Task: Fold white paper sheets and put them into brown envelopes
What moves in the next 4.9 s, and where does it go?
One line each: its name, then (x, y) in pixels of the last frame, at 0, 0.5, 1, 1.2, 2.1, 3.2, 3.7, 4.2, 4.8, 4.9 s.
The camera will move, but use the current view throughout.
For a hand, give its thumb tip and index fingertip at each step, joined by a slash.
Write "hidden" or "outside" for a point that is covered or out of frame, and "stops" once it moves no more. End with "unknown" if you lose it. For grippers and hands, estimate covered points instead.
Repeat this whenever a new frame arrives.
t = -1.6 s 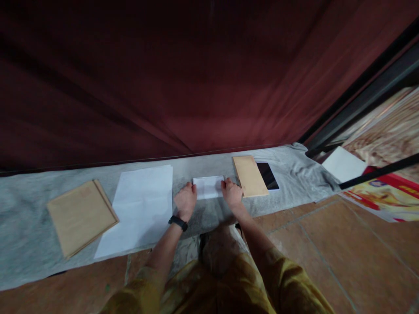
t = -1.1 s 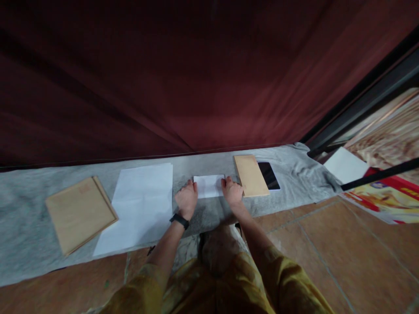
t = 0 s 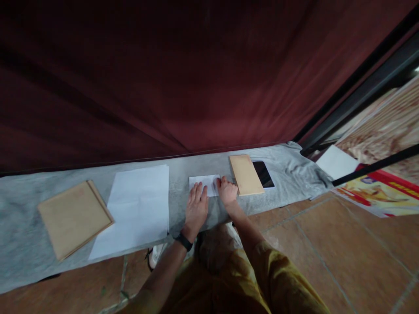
folded white paper: (205, 186) (205, 186) (205, 186) (205, 186) (204, 186) (198, 176) (205, 195) (205, 200) stops
left hand: (205, 198)/(204, 188) (210, 204)/(206, 190) (203, 206)/(205, 192) (201, 205)/(199, 191) (202, 198)/(206, 188) (195, 185)/(199, 186) (194, 200)/(190, 199) (192, 204)/(189, 195) (190, 206)/(191, 199) (190, 206)/(190, 199)
right hand: (219, 180)/(223, 182) (219, 182)/(220, 181) (203, 193)/(203, 184) (207, 193)/(209, 182) (209, 192)/(212, 180) (235, 187)/(230, 179) (216, 199)/(217, 197) (214, 201)/(211, 192) (211, 205)/(215, 192) (211, 206)/(215, 192)

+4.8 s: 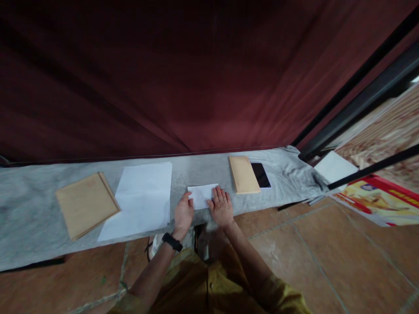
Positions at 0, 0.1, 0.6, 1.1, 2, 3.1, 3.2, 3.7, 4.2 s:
folded white paper: (203, 196) (203, 196) (203, 196) (203, 196) (203, 197) (204, 196) (204, 196) (201, 198) (210, 191)
left hand: (190, 200)/(191, 194) (189, 200)/(190, 194) (207, 204)/(206, 192) (203, 205)/(205, 192) (202, 210)/(199, 195) (216, 209)/(217, 196) (214, 208)/(216, 194) (210, 196)/(213, 192) (197, 192)/(194, 190)
right hand: (209, 201)/(214, 189) (209, 201)/(213, 189) (213, 200)/(213, 190) (204, 197)/(204, 189) (212, 196)/(216, 184) (224, 205)/(219, 195) (222, 204)/(217, 195) (223, 196)/(221, 190) (221, 198)/(220, 197)

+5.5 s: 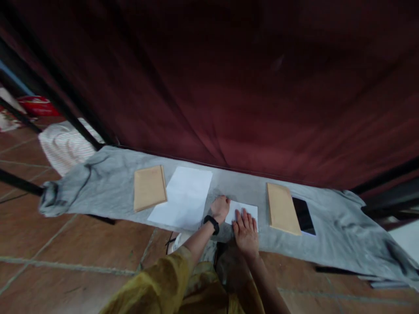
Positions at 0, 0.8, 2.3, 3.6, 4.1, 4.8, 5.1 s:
brown envelope: (149, 188) (149, 188) (148, 188) (158, 185) (186, 201) (188, 200) (189, 202)
left hand: (229, 201)/(228, 203) (243, 234)/(240, 218) (147, 200)/(136, 205) (171, 195)/(168, 196) (211, 222)/(210, 226) (199, 219)/(206, 192) (200, 224)/(209, 196)
right hand: (236, 224)/(237, 212) (240, 233)/(239, 215) (235, 228)/(239, 212) (235, 226)/(241, 211) stops

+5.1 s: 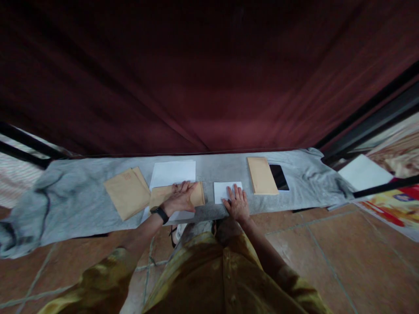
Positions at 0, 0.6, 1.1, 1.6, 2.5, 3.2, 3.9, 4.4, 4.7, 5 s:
brown envelope: (177, 195) (183, 198) stops
left hand: (193, 212)/(195, 184) (199, 211)/(201, 183) (207, 207)/(207, 186) (225, 214)/(223, 198) (222, 217)/(224, 198) (231, 205)/(229, 191) (227, 219)/(225, 206) (228, 217)/(225, 205) (227, 213)/(225, 202) (227, 208)/(226, 199)
right hand: (224, 201)/(229, 188) (226, 200)/(230, 188) (225, 198)/(226, 188) (226, 198)/(226, 187) (227, 211)/(227, 198) (234, 213)/(233, 200) (217, 201)/(212, 195) (216, 193)/(214, 185) (229, 195)/(228, 186) (233, 195)/(235, 184)

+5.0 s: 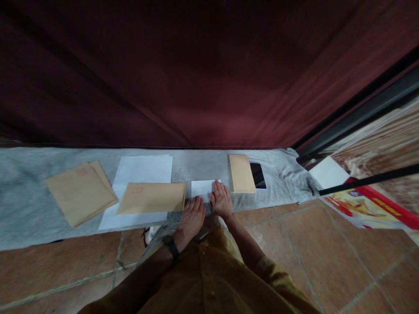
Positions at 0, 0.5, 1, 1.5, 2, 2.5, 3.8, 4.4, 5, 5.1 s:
left hand: (203, 209)/(203, 199) (208, 203)/(206, 189) (208, 218)/(205, 200) (201, 216)/(205, 199) (200, 221)/(200, 203) (197, 220)/(198, 204) (205, 202)/(203, 189) (208, 207)/(203, 192) (202, 219)/(203, 204) (203, 218)/(203, 203)
right hand: (211, 195)/(214, 183) (212, 196)/(217, 184) (212, 196)/(217, 184) (203, 212)/(203, 199) (211, 209)/(211, 197) (197, 198)/(197, 188) (213, 197)/(217, 186) (215, 209)/(215, 196) (201, 198)/(201, 189) (204, 196)/(205, 186)

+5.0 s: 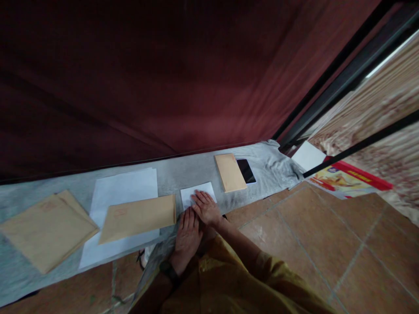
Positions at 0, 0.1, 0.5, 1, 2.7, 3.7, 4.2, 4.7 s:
folded white paper: (198, 197) (198, 197) (197, 196) (198, 196) (202, 205) (202, 203) (200, 201) (201, 198)
right hand: (194, 206)/(192, 196) (197, 202)/(196, 193) (205, 196)/(206, 185) (209, 187)/(210, 184) (187, 209)/(183, 202) (215, 209)/(216, 197) (212, 201)/(210, 192) (203, 209)/(200, 199)

